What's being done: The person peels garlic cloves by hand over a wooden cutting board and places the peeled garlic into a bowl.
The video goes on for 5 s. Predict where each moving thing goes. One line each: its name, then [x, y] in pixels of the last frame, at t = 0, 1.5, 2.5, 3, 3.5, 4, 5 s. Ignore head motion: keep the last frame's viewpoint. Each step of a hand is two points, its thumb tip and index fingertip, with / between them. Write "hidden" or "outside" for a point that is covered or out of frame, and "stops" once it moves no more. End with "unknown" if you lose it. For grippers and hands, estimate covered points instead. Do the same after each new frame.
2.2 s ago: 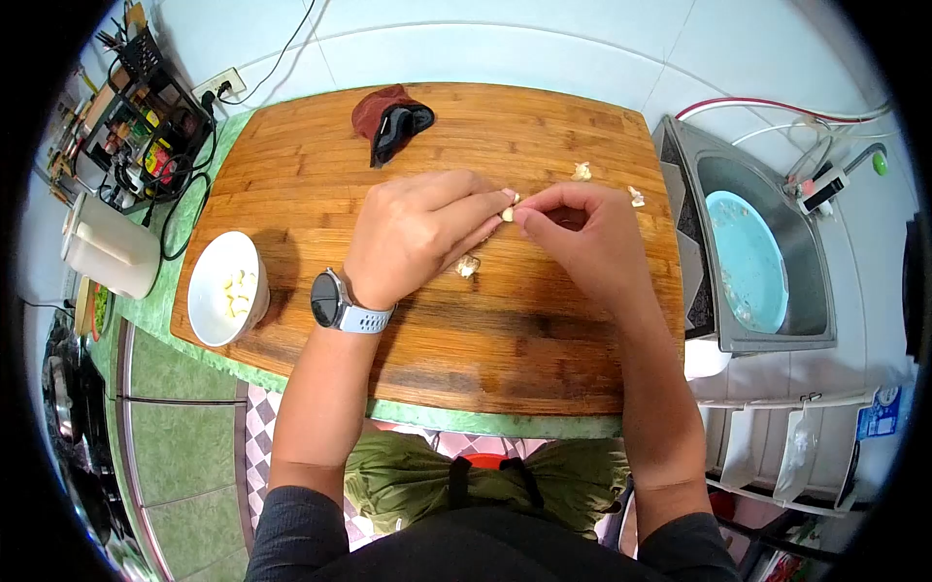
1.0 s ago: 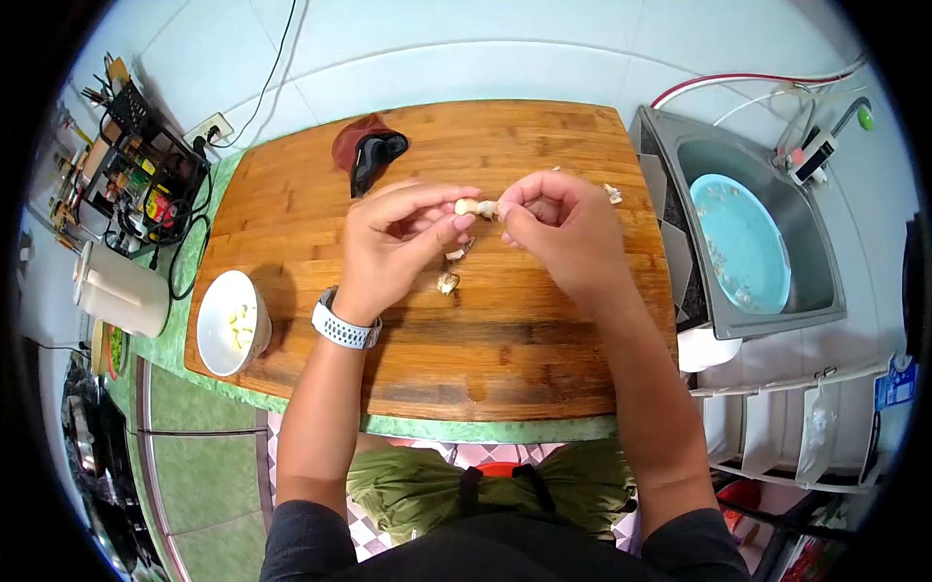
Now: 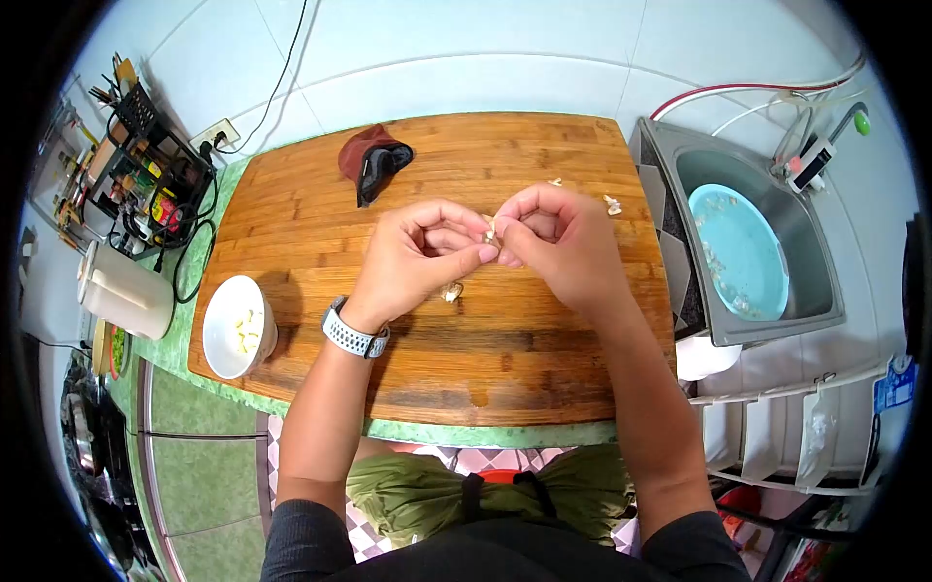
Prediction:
left hand: [481, 251]/[483, 231] [470, 235]/[477, 219] [474, 238]/[481, 220] [475, 239]/[478, 221] [472, 240]/[472, 221] [479, 247]/[475, 228] [479, 237]/[485, 207]

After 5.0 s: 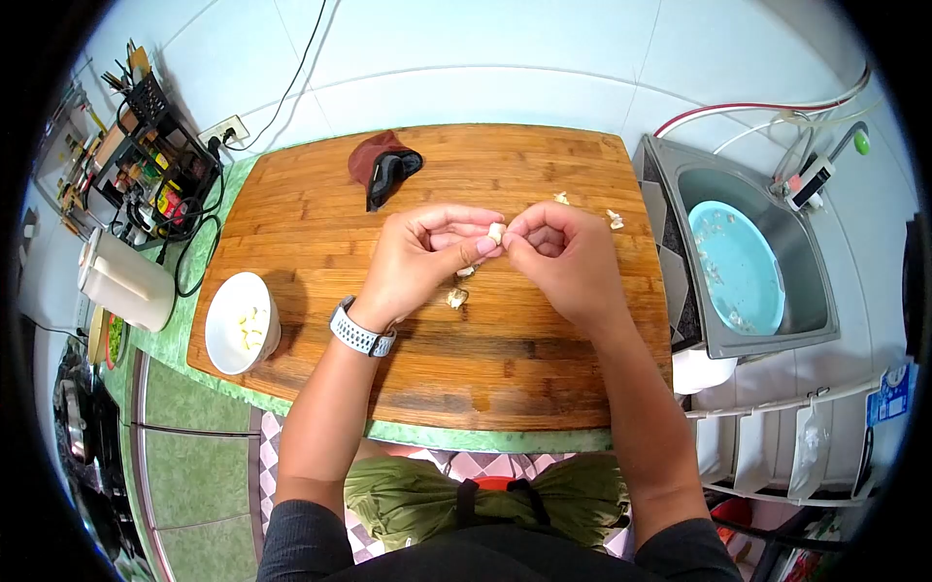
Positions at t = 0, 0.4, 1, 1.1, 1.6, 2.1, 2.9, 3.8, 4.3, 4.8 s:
garlic clove: [495, 231] [487, 223] [487, 226] [488, 228] [492, 223] [492, 229] [201, 231] [380, 234] [455, 239] [462, 223]
left hand: [488, 245]/[494, 217] [481, 232]/[492, 206] [479, 232]/[485, 218] [479, 231]/[487, 219] [480, 233]/[491, 214] [491, 240]/[503, 221] [200, 247]/[204, 226] [363, 223]/[348, 226] [442, 241]/[438, 227] [454, 228]/[447, 221]
right hand: [512, 240]/[514, 244] [513, 238]/[516, 240] [512, 239]/[517, 239] [518, 230]/[522, 233] [507, 235]/[511, 224] [517, 228]/[520, 223] [797, 204]/[800, 194] [496, 251]/[498, 235] [461, 249]/[466, 234] [464, 234]/[470, 224]

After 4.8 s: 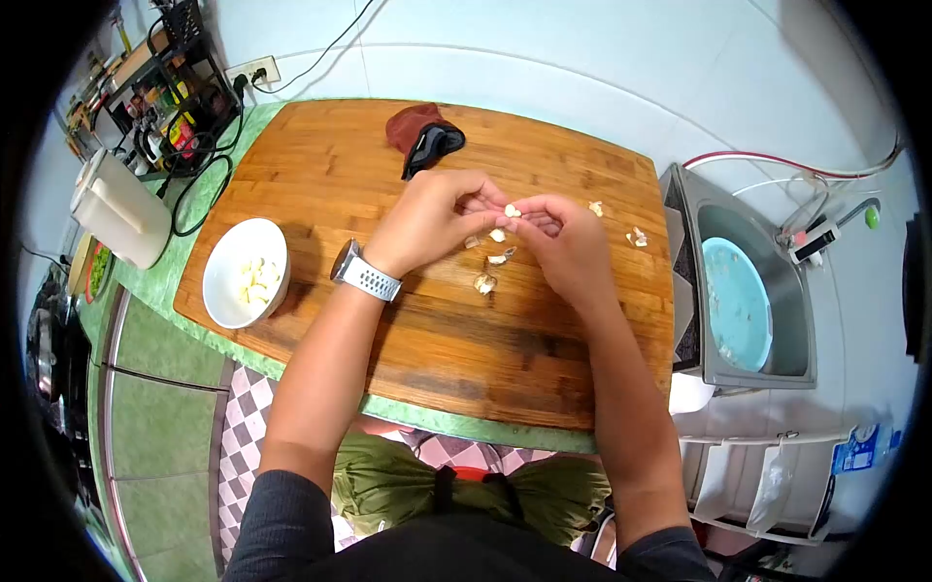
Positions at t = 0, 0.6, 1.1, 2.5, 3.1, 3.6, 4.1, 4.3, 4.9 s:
garlic clove: [511, 211] [516, 207] [498, 192] [516, 199] [516, 207] [517, 198] stops
left hand: [505, 215]/[497, 205] [508, 213]/[512, 199] [499, 204]/[499, 185] [508, 207]/[512, 187] [509, 213]/[514, 193] [509, 209]/[517, 186] stops
right hand: [511, 222]/[516, 214] [523, 216]/[527, 212] [528, 221]/[535, 215] [529, 209]/[524, 202] [531, 216]/[530, 215] [544, 208]/[542, 204] [531, 206]/[528, 197] [533, 206]/[531, 200] [543, 202]/[542, 199]

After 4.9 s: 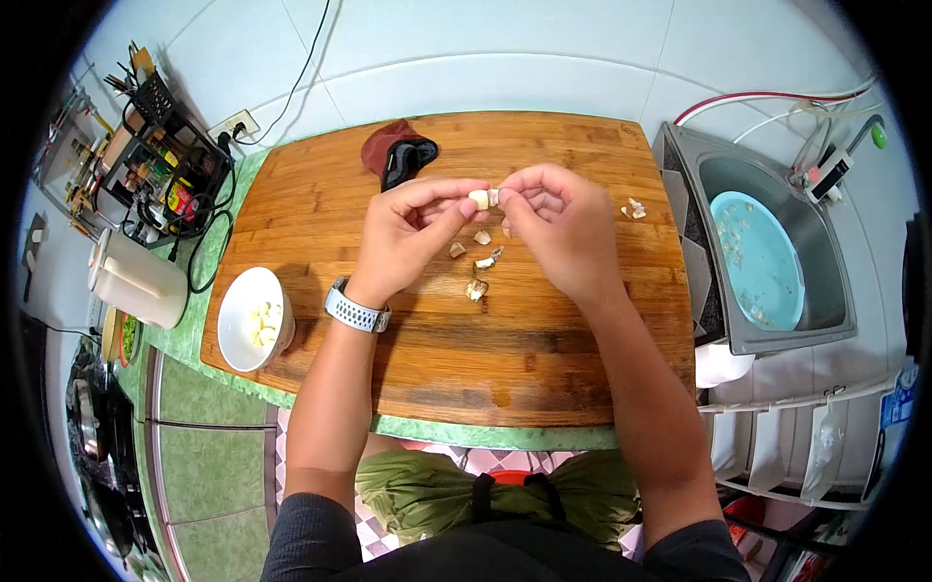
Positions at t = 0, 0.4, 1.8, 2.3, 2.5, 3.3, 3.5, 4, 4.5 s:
garlic clove: [478, 199] [478, 195] [477, 198] [473, 198] [480, 198] [474, 199] [472, 196] [376, 149] hidden
left hand: [471, 206]/[482, 185] [466, 206]/[478, 184] [469, 203]/[481, 181] [478, 208]/[491, 186] [475, 204]/[485, 181] [470, 206]/[472, 187] [467, 205]/[468, 184] [371, 162]/[370, 146] [218, 308]/[217, 299]
right hand: [505, 198]/[505, 195] [488, 205]/[490, 198] [497, 198]/[497, 197] [495, 202]/[498, 203] [502, 197]/[506, 196] [502, 204]/[506, 199] [511, 193]/[515, 192] [619, 143]/[620, 137] [772, 297]/[776, 291]

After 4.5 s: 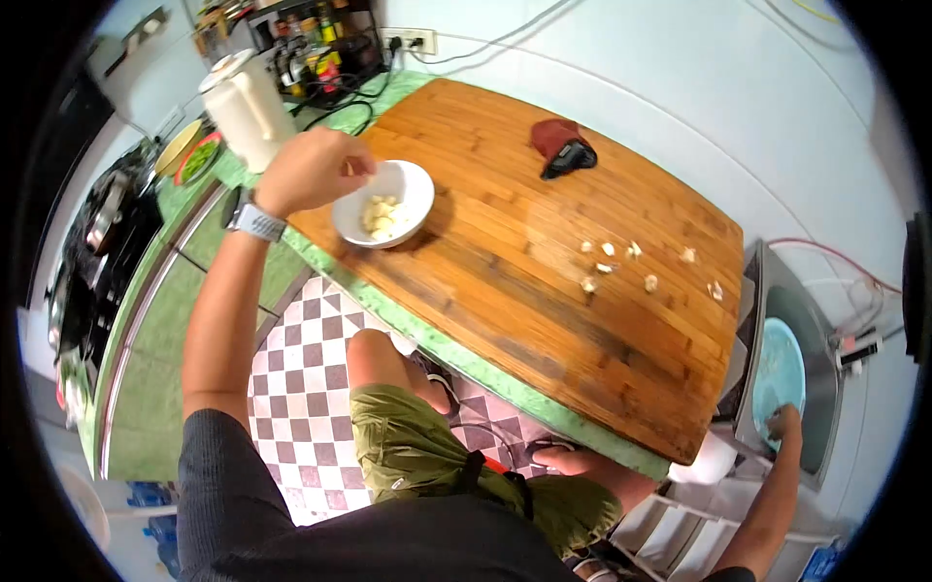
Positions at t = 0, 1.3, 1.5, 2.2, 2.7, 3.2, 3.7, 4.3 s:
garlic clove: [588, 285] [588, 285] [600, 281] [636, 256] [655, 256] [642, 253] stops
left hand: [363, 174]/[366, 167] [585, 291]/[605, 277] [592, 287]/[604, 275] [634, 259]/[632, 247] [624, 265]/[627, 251] [642, 261]/[650, 245] stops
right hand: [771, 422]/[776, 420] [805, 380]/[806, 363] [792, 338]/[794, 319] [639, 266]/[642, 253] [659, 266]/[657, 245] [652, 264]/[654, 255] [650, 261]/[650, 255] [659, 263]/[664, 259]

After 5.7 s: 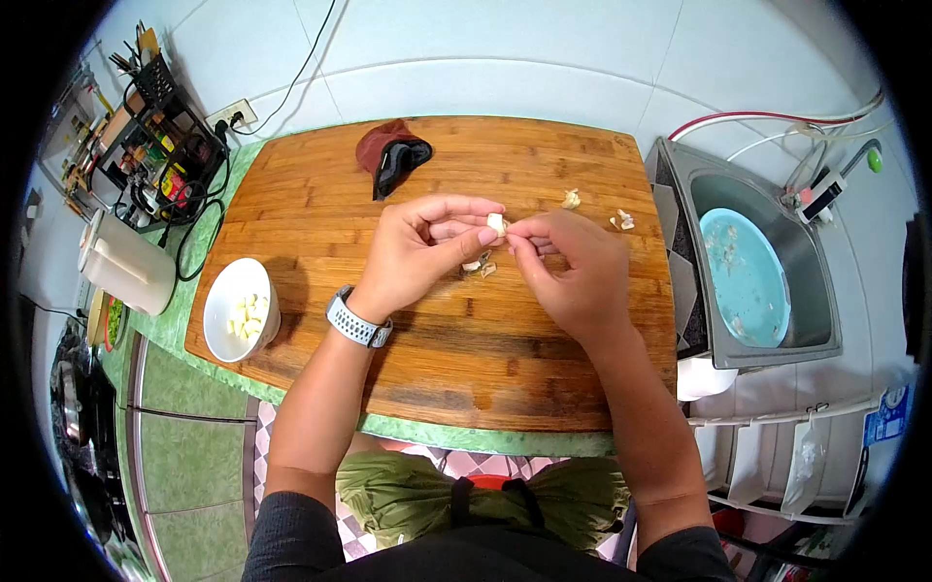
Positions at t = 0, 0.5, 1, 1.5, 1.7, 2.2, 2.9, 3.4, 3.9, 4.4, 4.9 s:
garlic clove: [497, 223] [499, 229] [501, 234] [497, 226] [473, 217] [477, 218] [486, 222] [484, 216] [499, 230] stops
left hand: [486, 235]/[494, 212] [489, 239]/[497, 217] [494, 243]/[504, 220] [485, 236]/[493, 215] [469, 224]/[473, 206] [471, 222]/[478, 206] [477, 222]/[492, 202] [475, 218]/[491, 198] [487, 240]/[506, 212] stops
right hand: [521, 241]/[522, 230] [521, 247]/[526, 241] [527, 237]/[533, 226] [533, 225]/[535, 219] [636, 180]/[638, 175] [751, 303]/[748, 298] [725, 235]/[722, 221] [500, 222]/[503, 216] [514, 233]/[516, 232] [514, 233]/[513, 233] [518, 231]/[519, 228]

